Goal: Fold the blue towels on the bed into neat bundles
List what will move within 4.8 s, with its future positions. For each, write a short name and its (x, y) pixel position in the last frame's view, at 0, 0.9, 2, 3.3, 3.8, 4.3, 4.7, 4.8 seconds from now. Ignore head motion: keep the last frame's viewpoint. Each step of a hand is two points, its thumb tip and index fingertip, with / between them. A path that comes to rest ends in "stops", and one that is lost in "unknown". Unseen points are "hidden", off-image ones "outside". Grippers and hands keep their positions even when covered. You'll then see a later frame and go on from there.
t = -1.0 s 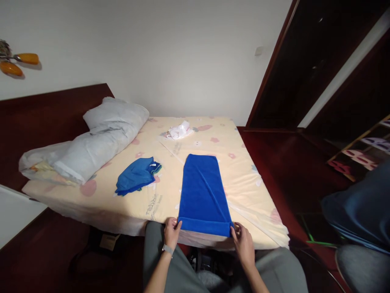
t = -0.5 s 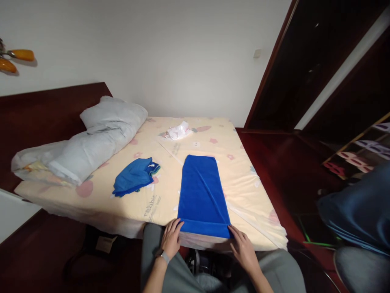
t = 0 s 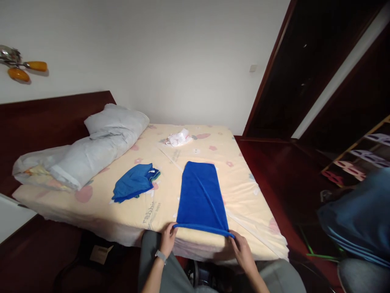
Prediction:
bright royal blue towel: (202, 198) (203, 206) (203, 204) (203, 210) (204, 210) (205, 212) (204, 209) (205, 208)
left hand: (177, 226)/(178, 224) (179, 228)/(178, 231) (176, 242)/(180, 228) (178, 228)/(174, 230) (179, 227)/(176, 224) (178, 241)/(180, 230) (180, 231)/(180, 227) (180, 230)/(179, 227)
right hand: (231, 237)/(228, 232) (232, 238)/(230, 236) (231, 247)/(227, 234) (230, 236)/(229, 238) (233, 236)/(236, 243) (234, 252)/(232, 238) (232, 245)/(230, 236) (234, 242)/(232, 237)

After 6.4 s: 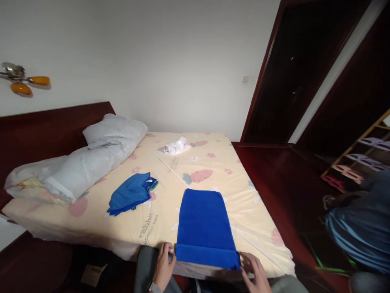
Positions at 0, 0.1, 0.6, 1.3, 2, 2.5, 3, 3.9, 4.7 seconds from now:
left hand: (175, 250)/(176, 250) (175, 259)/(179, 250) (180, 241)/(181, 237) (179, 237)/(177, 242) (177, 250)/(182, 239) (180, 234)/(180, 241) (180, 237)/(179, 242) (178, 237)/(179, 230) (182, 221)/(182, 214)
right hand: (239, 264)/(239, 251) (238, 269)/(235, 253) (235, 254)/(233, 246) (235, 243)/(233, 249) (236, 258)/(230, 242) (234, 243)/(234, 249) (235, 239)/(237, 247) (234, 245)/(231, 241) (229, 232)/(225, 221)

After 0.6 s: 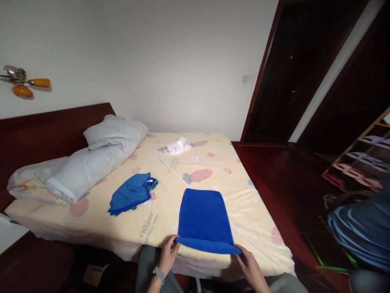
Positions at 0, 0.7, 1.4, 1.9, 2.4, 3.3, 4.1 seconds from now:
bright royal blue towel: (205, 221) (205, 228) (205, 227) (206, 234) (206, 233) (205, 226) (204, 221)
left hand: (180, 242)/(181, 238) (179, 237)/(177, 243) (177, 251)/(182, 240) (180, 235)/(180, 242) (180, 238)/(179, 243) (178, 238)/(179, 231) (182, 222)/(182, 215)
right hand: (235, 255)/(233, 247) (235, 244)/(233, 250) (236, 259)/(230, 243) (234, 244)/(234, 250) (235, 240)/(237, 248) (234, 246)/(231, 242) (229, 232)/(225, 222)

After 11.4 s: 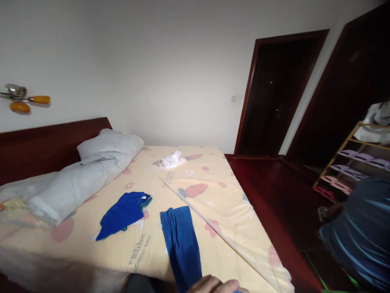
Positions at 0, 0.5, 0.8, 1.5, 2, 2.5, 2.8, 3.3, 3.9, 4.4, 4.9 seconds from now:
muted teal-blue towel: hidden hidden hidden (207, 136) (203, 215) (201, 228) stops

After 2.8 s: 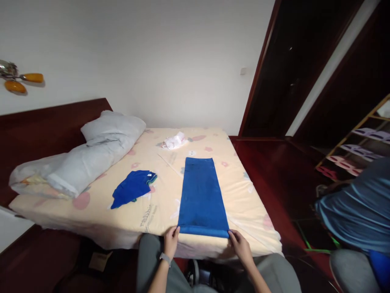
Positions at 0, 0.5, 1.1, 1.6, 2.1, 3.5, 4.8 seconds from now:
left hand: (179, 227)/(181, 232) (178, 226)/(180, 228) (179, 232)/(184, 226) (188, 238)/(193, 227) (175, 233)/(183, 229) (176, 226)/(179, 219) (175, 229)/(183, 225)
right hand: (230, 232)/(227, 232) (228, 230)/(228, 233) (229, 230)/(229, 226) (221, 244)/(216, 230) (232, 244)/(224, 235) (229, 230)/(229, 229) (229, 236)/(220, 228)

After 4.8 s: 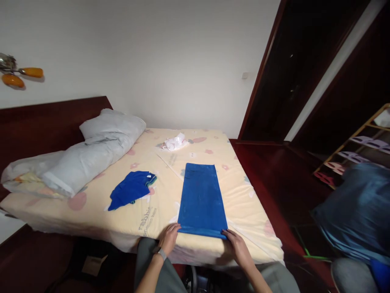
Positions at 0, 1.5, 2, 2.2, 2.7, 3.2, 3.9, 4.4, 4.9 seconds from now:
left hand: (175, 233)/(183, 229) (181, 234)/(188, 225) (175, 230)/(176, 225) (176, 226)/(176, 221) (194, 238)/(199, 226) (180, 231)/(190, 222) (178, 225)/(180, 222) (201, 243)/(206, 230) (183, 234)/(192, 225)
right hand: (230, 241)/(221, 232) (229, 242)/(221, 229) (230, 238)/(227, 236) (228, 232)/(227, 233) (216, 241)/(212, 228) (227, 236)/(217, 226) (228, 234)/(227, 228) (216, 245)/(212, 230) (228, 237)/(220, 227)

